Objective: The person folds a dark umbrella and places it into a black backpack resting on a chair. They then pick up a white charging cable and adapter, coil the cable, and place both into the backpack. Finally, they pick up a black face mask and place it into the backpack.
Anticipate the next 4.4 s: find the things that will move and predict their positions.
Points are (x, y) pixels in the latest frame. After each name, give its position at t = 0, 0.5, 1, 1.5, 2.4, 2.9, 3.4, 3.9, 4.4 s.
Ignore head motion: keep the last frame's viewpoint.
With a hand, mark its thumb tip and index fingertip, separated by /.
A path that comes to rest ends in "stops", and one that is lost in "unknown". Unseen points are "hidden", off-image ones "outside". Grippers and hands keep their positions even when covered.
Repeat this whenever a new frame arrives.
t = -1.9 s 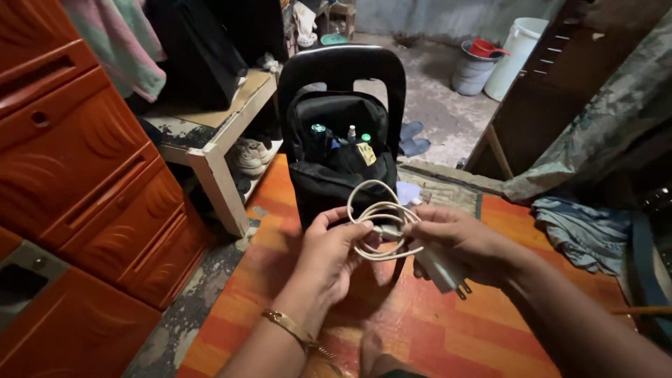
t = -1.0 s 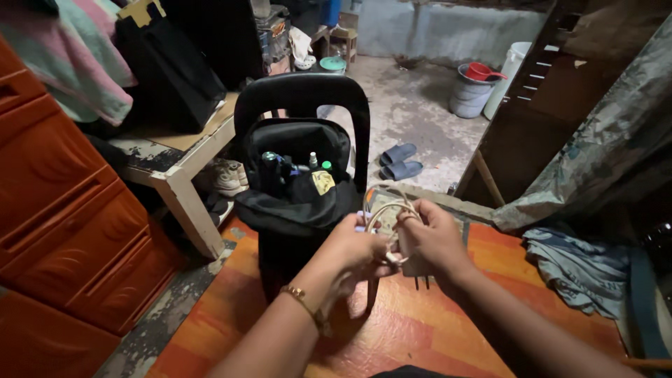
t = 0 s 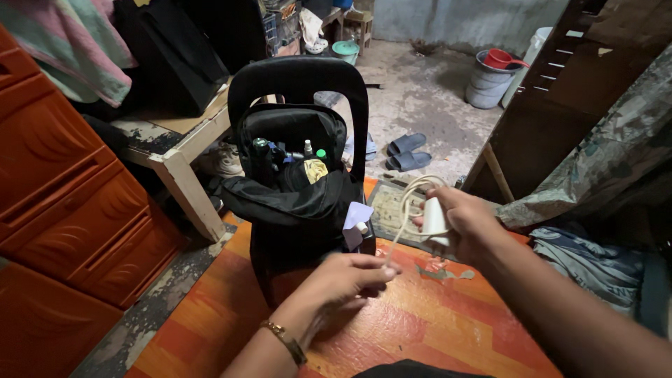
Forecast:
white charger with coiled cable: (428, 215) (384, 212) (347, 173) (357, 161) (358, 210) (341, 209) (329, 187) (322, 196) (281, 188)
black Adidas backpack: (292, 184) (292, 184) (292, 184) (295, 188) (294, 171) (288, 164) (293, 165) (279, 151) (258, 119)
left hand: (397, 272)/(399, 272) (363, 205)/(360, 213) (327, 163)/(333, 168) (273, 181)/(282, 190) (260, 162)/(269, 159) (248, 203)/(249, 194) (269, 210)/(273, 212) (265, 184)/(273, 193) (260, 170)/(272, 178)
right hand: (434, 193)/(425, 201) (382, 190)/(376, 196) (349, 147)/(336, 159) (356, 144)/(347, 151) (351, 188)/(346, 196) (341, 187)/(336, 197) (328, 167)/(321, 176) (325, 175)/(320, 185) (280, 180)/(270, 168)

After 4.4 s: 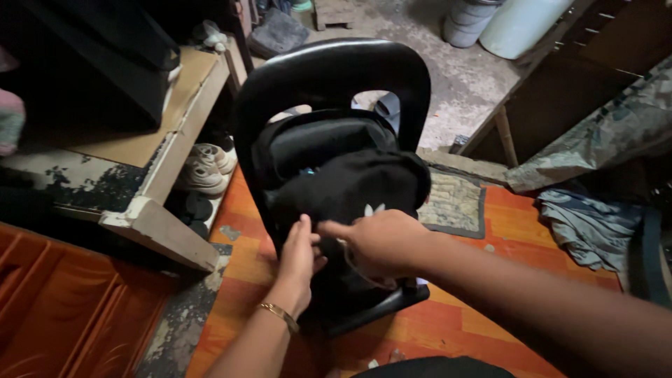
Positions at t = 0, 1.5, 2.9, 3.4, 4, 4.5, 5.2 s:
white charger with coiled cable: (368, 271) (375, 279) (454, 245) (421, 222) (409, 135) (418, 238) (370, 225)
black Adidas backpack: (341, 200) (345, 206) (353, 226) (338, 223) (345, 220) (346, 218) (347, 212)
left hand: (303, 221)/(318, 226) (317, 219)/(322, 210) (349, 219)/(349, 231) (313, 225)/(307, 232) (299, 198)/(300, 201) (312, 207)/(311, 209) (322, 208)/(331, 212)
right hand: (366, 262)/(337, 235) (359, 258)/(337, 222) (434, 226)/(438, 188) (418, 207)/(411, 209) (417, 114)/(401, 115) (411, 210)/(394, 207) (369, 267)/(324, 219)

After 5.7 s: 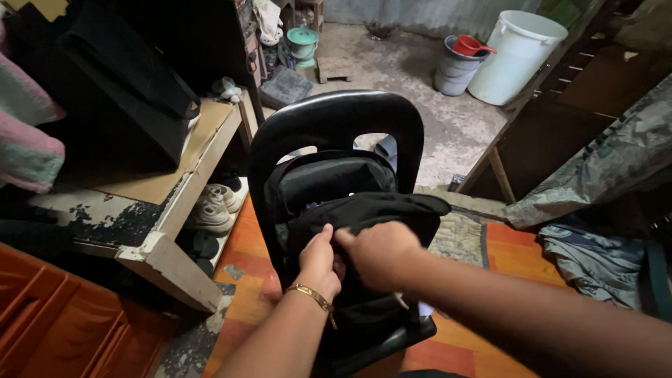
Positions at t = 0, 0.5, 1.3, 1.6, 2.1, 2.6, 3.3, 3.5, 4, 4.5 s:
white charger with coiled cable: (401, 299) (428, 307) (465, 317) (535, 345) (522, 312) (406, 263) (355, 272) (358, 316) hidden hidden
black Adidas backpack: (352, 231) (353, 242) (349, 249) (358, 248) (358, 244) (353, 250) (350, 245) (356, 245) stops
left hand: (329, 224)/(333, 234) (324, 230)/(327, 237) (375, 219)/(380, 193) (309, 207)/(308, 168) (335, 252)/(339, 245) (353, 324)/(338, 308) (332, 328)/(345, 330) (336, 325)/(351, 327) (329, 312)/(346, 313) (334, 299)/(350, 298)
right hand: (364, 263)/(346, 237) (414, 271)/(386, 227) (450, 282)/(424, 269) (496, 321)/(466, 309) (486, 281)/(465, 279) (398, 240)/(388, 247) (347, 256)/(332, 263) (354, 311)/(344, 303) (366, 324)/(359, 317) (349, 327)/(346, 324)

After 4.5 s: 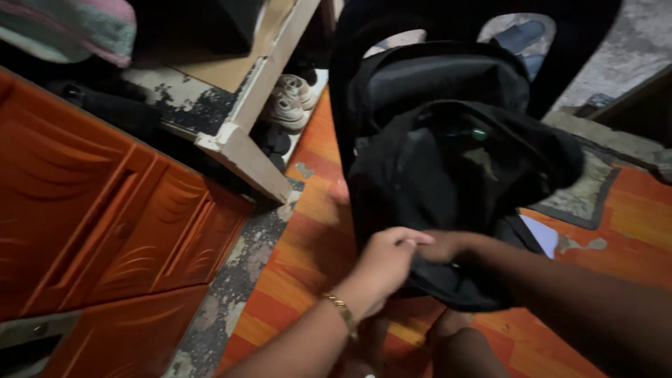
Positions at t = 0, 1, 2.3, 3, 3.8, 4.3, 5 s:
lavender cloth: (541, 236) (541, 236) (569, 115) (468, 210) (481, 216) (483, 188) (498, 190)
left hand: (414, 239)/(433, 241) (504, 313)/(514, 286) (477, 298)/(511, 285) (492, 304)/(532, 285) (488, 290)/(527, 280) (485, 262)/(488, 244) (556, 290)/(556, 259)
right hand: (416, 262)/(411, 257) (521, 247)/(515, 250) outside (495, 187)/(491, 186) (516, 204)/(519, 205) (511, 188)/(513, 147) (521, 189)/(512, 170)

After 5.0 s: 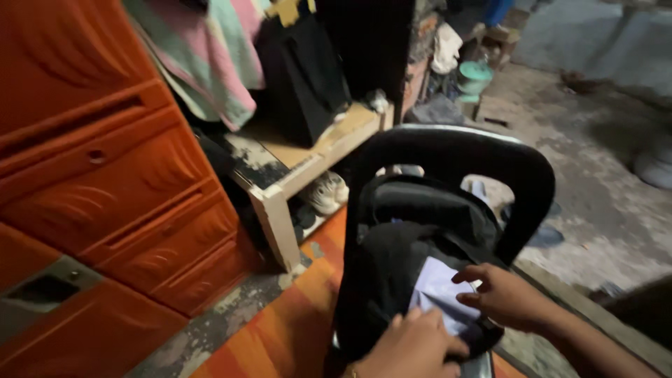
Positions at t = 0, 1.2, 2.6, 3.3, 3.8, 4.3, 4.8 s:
left hand: (453, 377)/(463, 357) outside outside outside outside outside outside
right hand: (458, 297)/(458, 284) outside/(17, 134) outside outside outside outside outside

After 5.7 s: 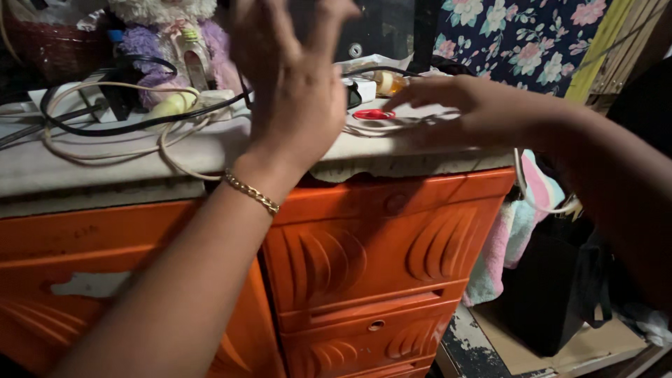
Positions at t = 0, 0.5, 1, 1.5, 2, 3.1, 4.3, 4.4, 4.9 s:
white square adapter with cable: (364, 90) (362, 88) (358, 92) (381, 93) (432, 80) (445, 266) outside outside outside
left hand: (333, 65)/(366, 6) (299, 98)/(318, 91) (275, 108)/(277, 110) (383, 103)/(384, 96) (440, 71)/(445, 73) (440, 308)/(461, 326) outside outside outside
right hand: (405, 141)/(389, 104) (375, 130)/(374, 120) (448, 57)/(443, 58) (452, 116)/(436, 124) (462, 18)/(420, 73) (473, 259)/(439, 261) outside outside outside

